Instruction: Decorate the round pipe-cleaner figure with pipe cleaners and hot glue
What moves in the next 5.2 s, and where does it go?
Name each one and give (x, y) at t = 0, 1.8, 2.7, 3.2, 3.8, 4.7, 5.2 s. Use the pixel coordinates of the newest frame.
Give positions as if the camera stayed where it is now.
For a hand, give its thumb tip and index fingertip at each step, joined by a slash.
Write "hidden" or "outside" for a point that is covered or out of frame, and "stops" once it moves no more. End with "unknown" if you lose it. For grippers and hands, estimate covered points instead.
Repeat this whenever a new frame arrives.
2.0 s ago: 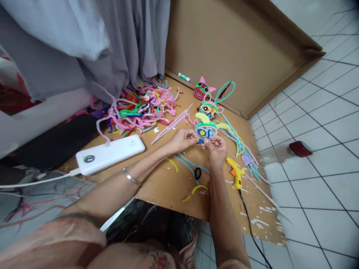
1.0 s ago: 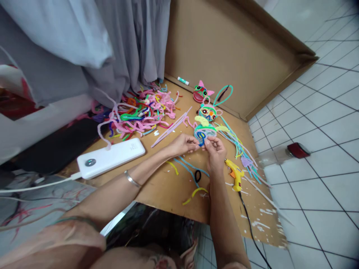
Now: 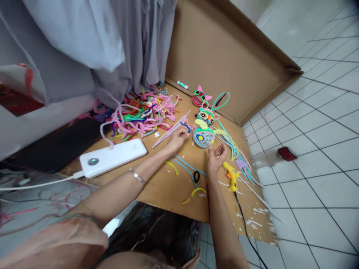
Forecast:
dark blue pipe cleaner: (186, 126) (186, 128) (189, 123) (194, 130) (200, 138) (205, 144) (204, 141)
right hand: (211, 146)/(221, 144) (226, 142)/(218, 144) (202, 142)/(208, 137) (202, 142)/(208, 138) (210, 143)/(209, 140) (213, 140)/(209, 145) (208, 140)/(206, 145)

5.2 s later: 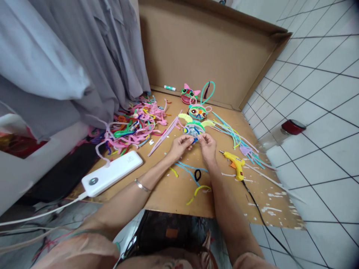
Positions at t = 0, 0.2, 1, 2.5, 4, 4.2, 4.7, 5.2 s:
dark blue pipe cleaner: (195, 137) (196, 139) (194, 138) (195, 125) (194, 129) (196, 130) (192, 129) (188, 135)
left hand: (195, 139)/(193, 141) (196, 140)/(193, 144) (189, 133)/(187, 138) (189, 134)/(189, 136) (192, 136)/(189, 140) (192, 136)/(190, 140) (192, 135)/(189, 138) (190, 142)/(189, 147)
right hand: (199, 135)/(199, 140) (198, 135)/(199, 140) (202, 135)/(202, 137) (196, 136)/(199, 138) (196, 135)/(198, 139) (198, 134)/(199, 138) (198, 134)/(200, 138) (205, 131)/(206, 135)

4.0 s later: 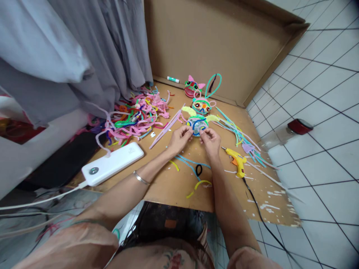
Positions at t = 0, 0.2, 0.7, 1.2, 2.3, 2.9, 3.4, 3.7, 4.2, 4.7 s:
dark blue pipe cleaner: (198, 123) (200, 124) (196, 123) (191, 129) (199, 134) (196, 136) (196, 131) (196, 132) (196, 132) (193, 132)
left hand: (195, 130)/(192, 134) (196, 130)/(193, 134) (196, 129)/(192, 132) (192, 136)/(192, 142) (193, 139)/(198, 139) (192, 142)/(197, 145) (191, 137)/(196, 136) (191, 136)/(196, 138) (193, 135)/(196, 137) (196, 134)/(197, 136)
right hand: (200, 129)/(202, 134) (202, 129)/(202, 133) (202, 128)/(203, 133) (209, 126)/(210, 130) (201, 130)/(205, 130) (198, 133)/(200, 131) (198, 133)/(202, 129) (197, 133)/(200, 131) stops

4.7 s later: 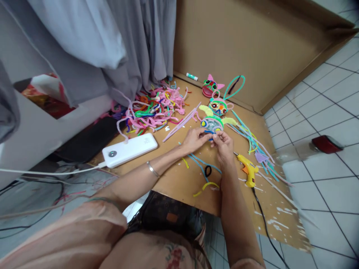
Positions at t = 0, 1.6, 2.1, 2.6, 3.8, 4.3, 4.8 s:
dark blue pipe cleaner: (208, 133) (219, 133) (219, 134) (219, 134) (220, 136) (220, 135) (218, 127)
pile of colorful pipe cleaners: (151, 108) (162, 107) (152, 101) (150, 100) (149, 105) stops
left hand: (211, 135)/(211, 137) (158, 116)/(167, 112) (147, 91)/(155, 89) (127, 112)/(127, 111) unknown
right hand: (212, 135)/(214, 135) (221, 133)/(225, 134) (222, 133)/(225, 134) (221, 134)/(224, 134) (222, 134)/(225, 133) (224, 133)/(226, 133) (220, 123)/(222, 123)

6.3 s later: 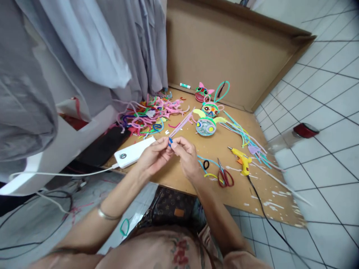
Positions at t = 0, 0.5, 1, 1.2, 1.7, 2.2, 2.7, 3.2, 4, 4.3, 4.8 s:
dark blue pipe cleaner: (171, 141) (206, 138) (213, 139) (212, 139) (206, 141) (210, 140) (210, 140) (210, 143) (207, 137) stops
left hand: (175, 139)/(170, 144) (203, 126)/(204, 139) (216, 140)/(211, 144) (213, 139)/(209, 145) (210, 145)/(201, 149) (212, 143)/(205, 148) (212, 142)/(204, 148) (213, 142)/(207, 144) (205, 137)/(203, 138) stops
right hand: (172, 143)/(172, 148) (210, 139)/(209, 143) (216, 136)/(218, 142) (214, 137)/(216, 144) (208, 139)/(208, 144) (214, 135)/(211, 140) (211, 137)/(211, 141) stops

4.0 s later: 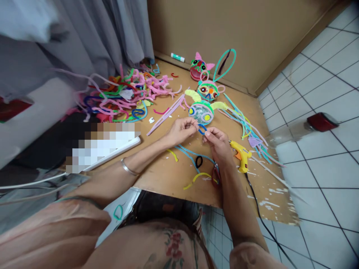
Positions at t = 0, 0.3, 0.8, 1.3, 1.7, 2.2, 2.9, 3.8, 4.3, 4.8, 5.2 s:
left hand: (199, 129)/(196, 130) (200, 129)/(196, 130) (202, 129)/(197, 130) (201, 126)/(197, 127) (199, 124)/(198, 126) (200, 132)/(200, 134) (192, 122)/(191, 124) (196, 135)/(194, 140) (193, 122)/(187, 130) (203, 131)/(198, 135) (203, 132)/(202, 132)

